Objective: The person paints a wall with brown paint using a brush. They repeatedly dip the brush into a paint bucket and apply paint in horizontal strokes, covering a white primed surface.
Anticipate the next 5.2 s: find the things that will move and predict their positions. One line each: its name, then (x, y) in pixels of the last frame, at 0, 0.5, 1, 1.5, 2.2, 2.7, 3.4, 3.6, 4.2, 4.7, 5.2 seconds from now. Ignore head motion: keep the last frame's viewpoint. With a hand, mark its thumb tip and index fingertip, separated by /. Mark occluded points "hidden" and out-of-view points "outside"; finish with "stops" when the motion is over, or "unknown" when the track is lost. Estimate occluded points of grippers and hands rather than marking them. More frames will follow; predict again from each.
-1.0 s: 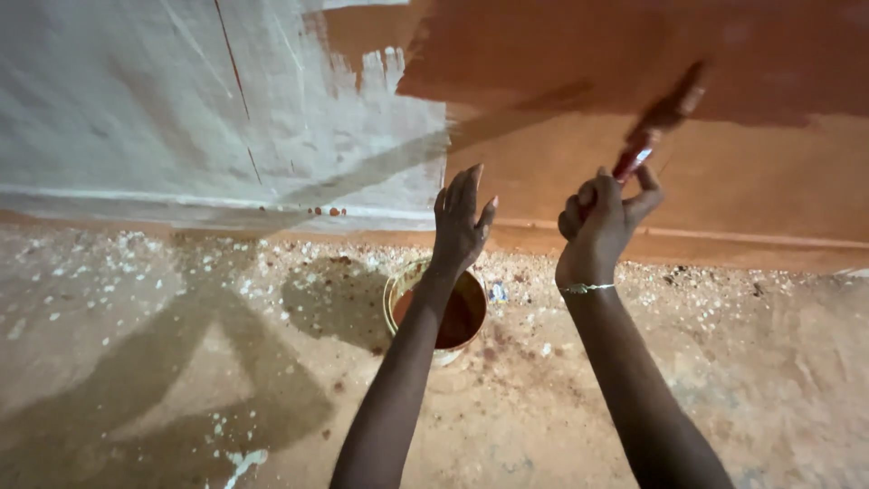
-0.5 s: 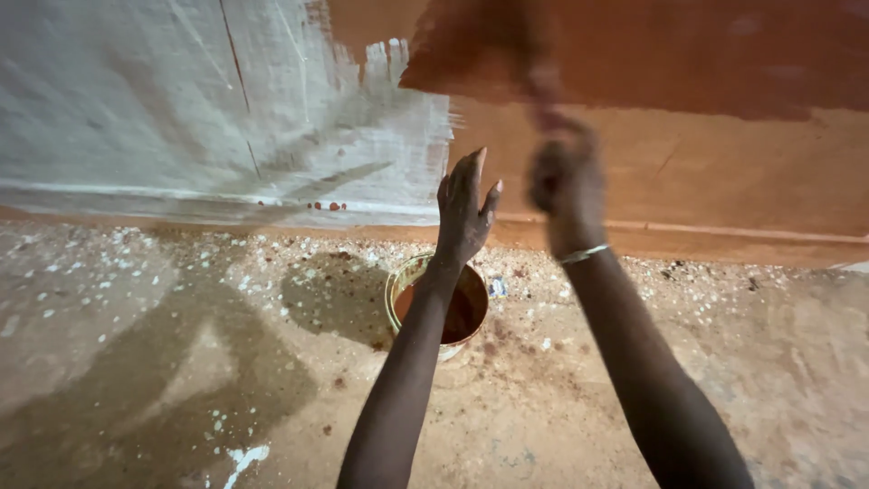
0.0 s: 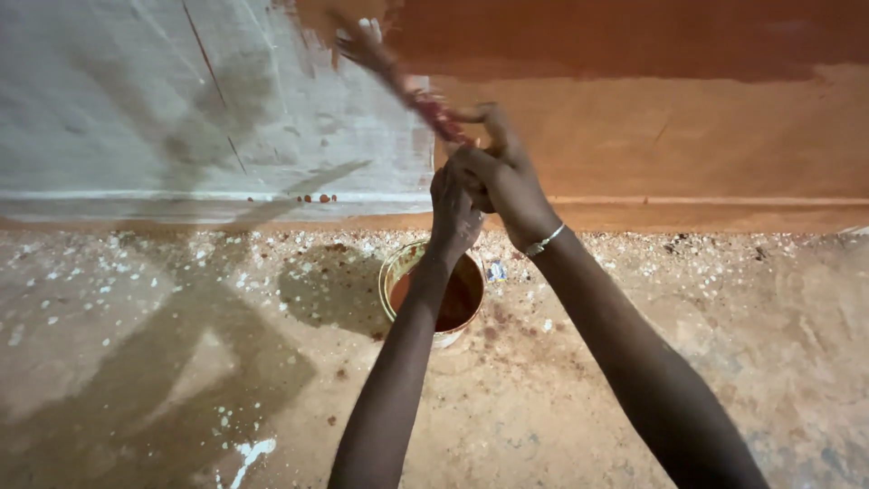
paintbrush with red handle: (405, 90) (602, 63) (658, 83) (429, 83) (443, 99) (619, 36) (658, 51) (535, 103) (568, 112) (743, 109) (498, 142)
left hand: (490, 185)/(473, 147) (490, 179)/(474, 144) (492, 177)/(474, 143) (485, 174)/(473, 151) (468, 160)/(469, 145) (489, 161)/(478, 129) (530, 167)/(522, 136) (544, 175)/(535, 142) (538, 180)/(534, 150) (538, 179)/(534, 147) (409, 228)/(403, 208)
right hand: (464, 149)/(463, 119) (591, 108)/(596, 109) (635, 129)/(651, 120) (483, 143)/(480, 127) (491, 158)/(489, 133) (591, 91)/(596, 91) (656, 97)/(657, 98) (585, 139)/(577, 128) (589, 156)/(587, 153) (711, 135)/(718, 132) (546, 172)/(540, 166)

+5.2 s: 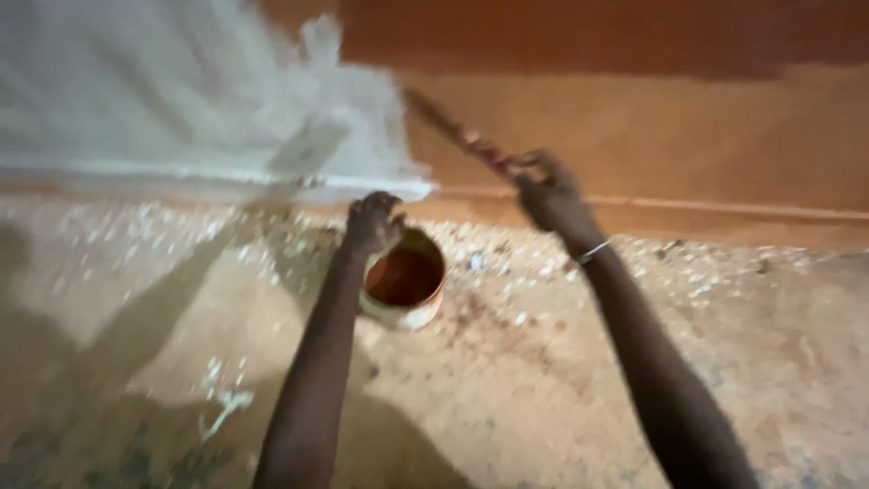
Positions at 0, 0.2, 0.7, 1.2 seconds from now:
paintbrush with red handle: (470, 139) (447, 223) (435, 257) (450, 243)
left hand: (401, 217)/(396, 197) (345, 242)/(341, 236) (376, 243)/(367, 244) (373, 241)/(376, 240)
right hand: (515, 171)/(511, 164) (489, 221)/(484, 217) (439, 262)/(441, 254) (492, 237)/(493, 249)

